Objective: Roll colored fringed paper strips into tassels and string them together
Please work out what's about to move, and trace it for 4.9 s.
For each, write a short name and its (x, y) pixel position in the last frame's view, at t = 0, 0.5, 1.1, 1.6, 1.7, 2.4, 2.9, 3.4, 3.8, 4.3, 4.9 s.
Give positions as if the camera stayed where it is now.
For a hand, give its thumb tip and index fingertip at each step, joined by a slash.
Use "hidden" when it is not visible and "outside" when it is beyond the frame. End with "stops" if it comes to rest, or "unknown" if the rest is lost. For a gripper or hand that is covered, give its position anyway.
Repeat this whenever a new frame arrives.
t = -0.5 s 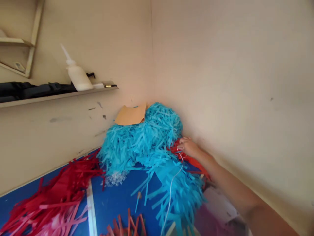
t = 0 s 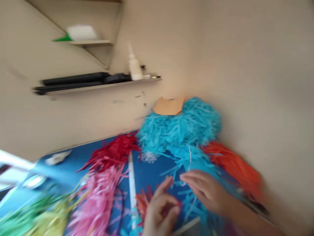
red paper tassel: (173, 213) (162, 224) outside outside outside outside outside outside outside (140, 225) outside
white string: (189, 164) (173, 194) (156, 204) (170, 195) (171, 194) (177, 195) (177, 195) (177, 194) (177, 195) (179, 211) outside
left hand: (182, 211)/(182, 211) (168, 231)/(172, 223) (144, 209)/(142, 205) (150, 211)/(150, 210) (152, 212)/(152, 211) (148, 211)/(147, 210) (150, 209)/(148, 208) (151, 210)/(150, 209) (159, 214)/(154, 216) outside outside/(99, 220)
right hand: (191, 185)/(181, 179) (177, 174)/(176, 166) (154, 204)/(156, 216) (155, 204)/(147, 198) (156, 203)/(148, 195) (154, 204)/(156, 213) (157, 200)/(158, 208) (152, 206)/(153, 207) (155, 205)/(157, 213) unknown

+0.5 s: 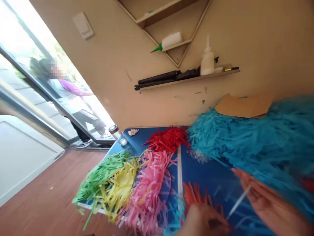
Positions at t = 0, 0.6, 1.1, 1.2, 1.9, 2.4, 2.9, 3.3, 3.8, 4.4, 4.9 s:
red paper tassel: (221, 220) (203, 221) (209, 229) (211, 231) (204, 232) (204, 229) (205, 228) (208, 232) (191, 205) (193, 219) (193, 219)
pink fringed paper strip: hidden hidden hidden hidden hidden hidden hidden hidden hidden (155, 177) (149, 174)
white string: (238, 202) (212, 201) (235, 204) (236, 203) (243, 210) (241, 209) (243, 209) (243, 210) (270, 221) outside outside
left hand: (230, 232)/(233, 229) (204, 194)/(200, 190) (210, 200)/(207, 199) (213, 202)/(210, 201) (208, 198)/(203, 197) (210, 198)/(205, 196) (211, 199)/(207, 198) (218, 209)/(212, 207) outside (156, 190)/(157, 180) (144, 194)/(137, 188)
right hand: (249, 183)/(246, 174) (217, 196)/(218, 208) (217, 197)/(206, 187) (217, 197)/(207, 185) (214, 197)/(213, 206) (218, 195)/(217, 203) (212, 197)/(212, 198) (216, 198)/(217, 207) unknown

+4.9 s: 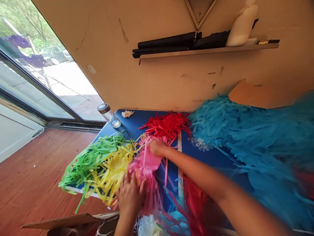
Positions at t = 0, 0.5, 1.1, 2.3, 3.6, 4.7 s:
pink fringed paper strip: (147, 161) (147, 160) (146, 163) (135, 133) (203, 159) (202, 167)
left hand: (142, 180)/(134, 174) (151, 171)/(153, 166) (150, 180)/(145, 172) (124, 111)/(126, 114) (190, 165)/(196, 165) (191, 166)/(191, 169)
right hand: (152, 149)/(148, 147) (156, 154)/(151, 152) (161, 162)/(155, 159) (147, 184)/(152, 175) (225, 162)/(224, 154) (214, 166)/(213, 168)

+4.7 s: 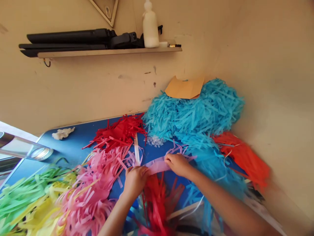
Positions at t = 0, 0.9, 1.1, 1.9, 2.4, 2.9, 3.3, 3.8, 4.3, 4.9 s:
pink fringed paper strip: (157, 166) (153, 166) (153, 165) (158, 161) (153, 163) (152, 162) (151, 162) (151, 160) (149, 159) (149, 164)
left hand: (147, 170)/(149, 173) (144, 167)/(144, 172) (144, 167)/(143, 171) (146, 168)/(149, 168) (146, 169)/(149, 167) (142, 166)/(142, 170) (142, 165)/(140, 169) (146, 167)/(149, 167) (143, 168)/(147, 165) (142, 170)/(146, 168)
right hand: (166, 160)/(166, 163) (161, 157)/(161, 159) (158, 157)/(160, 158) (163, 154)/(161, 151) (159, 163)/(153, 159) (159, 156)/(160, 158) (159, 155)/(161, 156) (157, 159)/(159, 160) (154, 159)/(155, 159) (154, 162)/(156, 163)

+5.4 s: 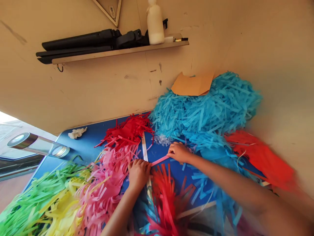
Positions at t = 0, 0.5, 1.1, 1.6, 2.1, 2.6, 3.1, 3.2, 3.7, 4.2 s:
pink fringed paper strip: (160, 161) (158, 160) (159, 161) (161, 160) (164, 157) (157, 158) (163, 198) (165, 203) (161, 216) (147, 206)
left hand: (150, 163)/(149, 167) (153, 165)/(157, 165) (153, 165)/(157, 165) (151, 163)/(152, 165) (155, 163)/(161, 162) (153, 160)/(157, 160) (150, 186)/(155, 184) (151, 187)/(153, 185) (151, 194)/(153, 190) (142, 180)/(142, 180)
right hand: (167, 155)/(170, 155) (163, 160)/(164, 161) (163, 158)/(163, 160) (169, 155)/(171, 155) (168, 154)/(167, 155) (159, 158)/(160, 158) (155, 189)/(157, 187) (155, 187)/(156, 188) (150, 186)/(151, 184) (172, 143)/(170, 144)

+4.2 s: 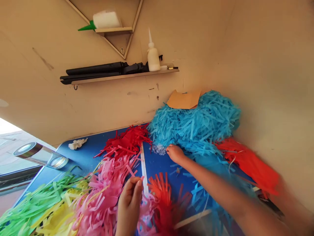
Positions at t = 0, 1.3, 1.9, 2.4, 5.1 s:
pink fringed paper strip: (146, 208) (158, 206) (159, 208) (160, 209) hidden
white string: (229, 169) (229, 169) (229, 169) (229, 169) (183, 177)
left hand: (142, 183)/(141, 185) (161, 185)/(162, 189) (161, 186)/(163, 189) (164, 189)/(165, 188) unknown
right hand: (169, 152)/(167, 154) (166, 182)/(169, 181) (166, 184)/(169, 183) (168, 185)/(168, 184) (193, 150)/(193, 155)

